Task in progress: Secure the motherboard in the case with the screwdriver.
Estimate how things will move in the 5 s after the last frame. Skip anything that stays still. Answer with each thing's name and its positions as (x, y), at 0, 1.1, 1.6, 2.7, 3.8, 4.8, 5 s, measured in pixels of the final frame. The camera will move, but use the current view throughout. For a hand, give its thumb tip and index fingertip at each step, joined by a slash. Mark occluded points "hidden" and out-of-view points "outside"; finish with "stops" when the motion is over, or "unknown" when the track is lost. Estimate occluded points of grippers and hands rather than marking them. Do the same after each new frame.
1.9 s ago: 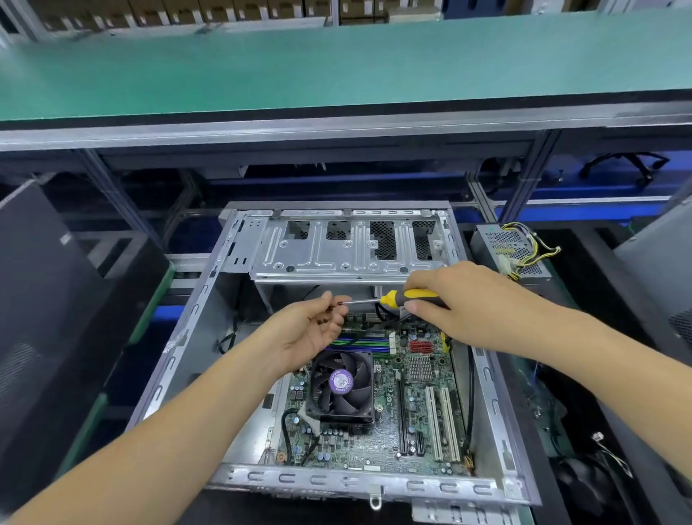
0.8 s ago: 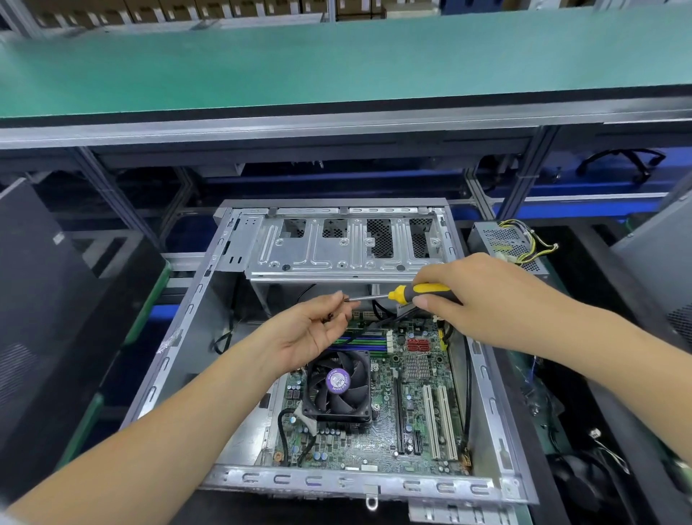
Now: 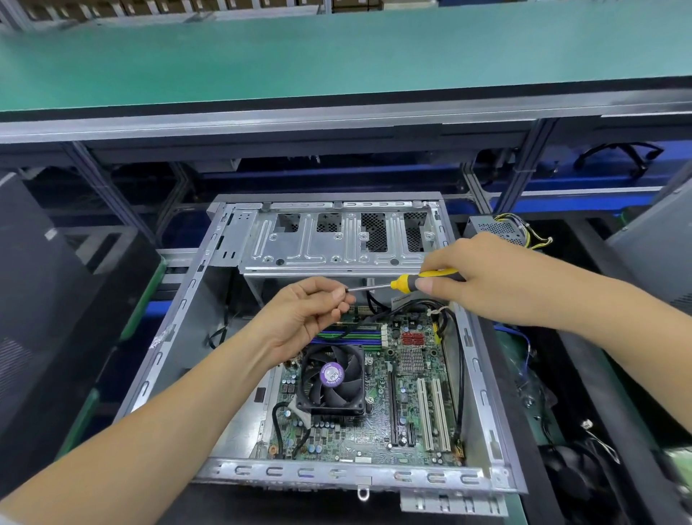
yellow and black screwdriver: (409, 283) (414, 405) (418, 406) (414, 427) (438, 298) (442, 273) (441, 272)
small metal screw: (347, 290) (374, 442) (385, 437) (387, 459) hidden hidden hidden
left hand: (342, 297)/(344, 289) (400, 314)/(386, 342) (395, 309)/(381, 334) (397, 318)/(384, 340) (383, 344)/(389, 347) (393, 317)/(397, 315) (395, 312)/(399, 309)
right hand: (413, 276)/(432, 293) (396, 411)/(407, 400) (404, 411)/(415, 399) (397, 429)/(404, 412) (437, 302)/(445, 296) (438, 272)/(454, 280) (436, 269)/(460, 280)

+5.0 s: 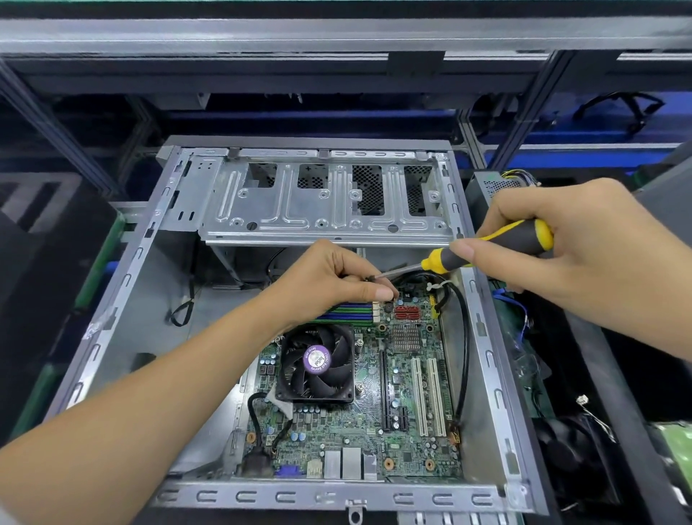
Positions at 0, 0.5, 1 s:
yellow and black screwdriver: (465, 253) (461, 251) (449, 340)
left hand: (394, 293)/(398, 287) (393, 294)/(403, 282) (356, 321)/(369, 299)
right hand: (463, 252)/(487, 263) (461, 264)/(461, 248) (437, 361)/(451, 342)

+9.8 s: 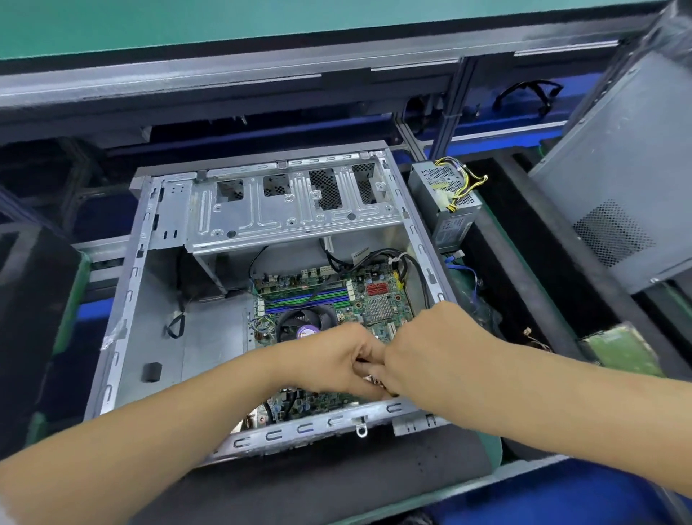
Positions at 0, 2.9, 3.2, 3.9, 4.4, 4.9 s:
yellow and black screwdriver: hidden hidden hidden (351, 260) (333, 232) (341, 230)
right hand: (384, 364)/(379, 362) (396, 298)/(390, 312) (403, 299)/(406, 312) (349, 254)/(367, 251) (322, 222)/(355, 221) (335, 221)/(366, 222)

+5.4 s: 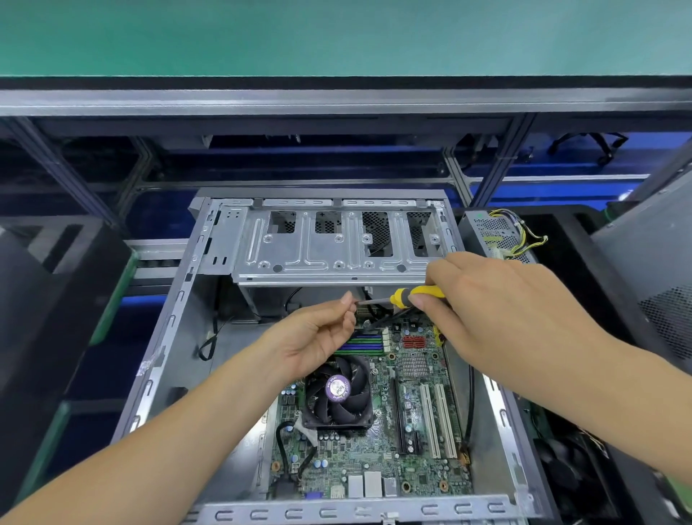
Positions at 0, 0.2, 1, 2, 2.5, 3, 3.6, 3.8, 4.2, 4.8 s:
yellow and black screwdriver: (407, 298) (410, 293) (416, 295) (405, 312) (464, 331) (468, 322) (457, 317) (454, 316) (437, 319) (490, 334)
small metal screw: (355, 304) (357, 299) (359, 304) (351, 294) (367, 307) (385, 321) (380, 321) (379, 318) (375, 313) (402, 315)
left hand: (353, 300)/(359, 302) (354, 301)/(358, 304) (355, 300)/(366, 302) (346, 290)/(359, 291) (352, 300)/(364, 320) (385, 317)/(406, 339) (381, 318)/(388, 331) (380, 317)/(383, 326) (378, 313)/(379, 321) (398, 310)/(416, 323)
right hand: (403, 291)/(437, 295) (406, 288)/(438, 293) (414, 285)/(445, 287) (399, 313)/(438, 312) (461, 322)/(495, 324) (482, 321)/(504, 326) (465, 316)/(489, 321) (462, 316)/(486, 320) (439, 309)/(470, 320) (479, 322)/(522, 321)

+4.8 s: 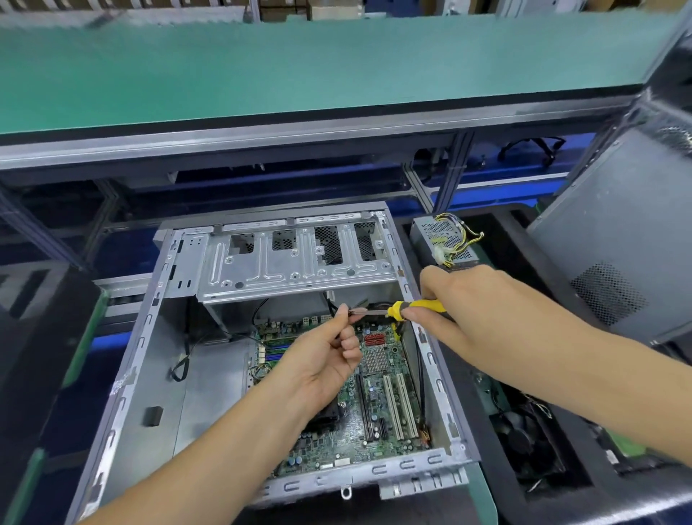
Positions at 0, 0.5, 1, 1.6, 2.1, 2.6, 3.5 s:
yellow and black screwdriver: (404, 311) (464, 314) (474, 315) (394, 382) (403, 405) (403, 413) (402, 414)
small metal screw: (351, 312) (390, 312) (429, 339) (390, 430) (404, 447) stops
left hand: (348, 308)/(364, 317) (387, 307)/(414, 317) (351, 298)/(374, 323) (354, 283)/(368, 313) (355, 284)/(371, 313) stops
right hand: (393, 302)/(429, 297) (455, 306)/(498, 309) (456, 313)/(486, 306) (375, 383)/(390, 364) (382, 394)/(379, 379) (385, 405)/(381, 390) (392, 421)/(399, 393)

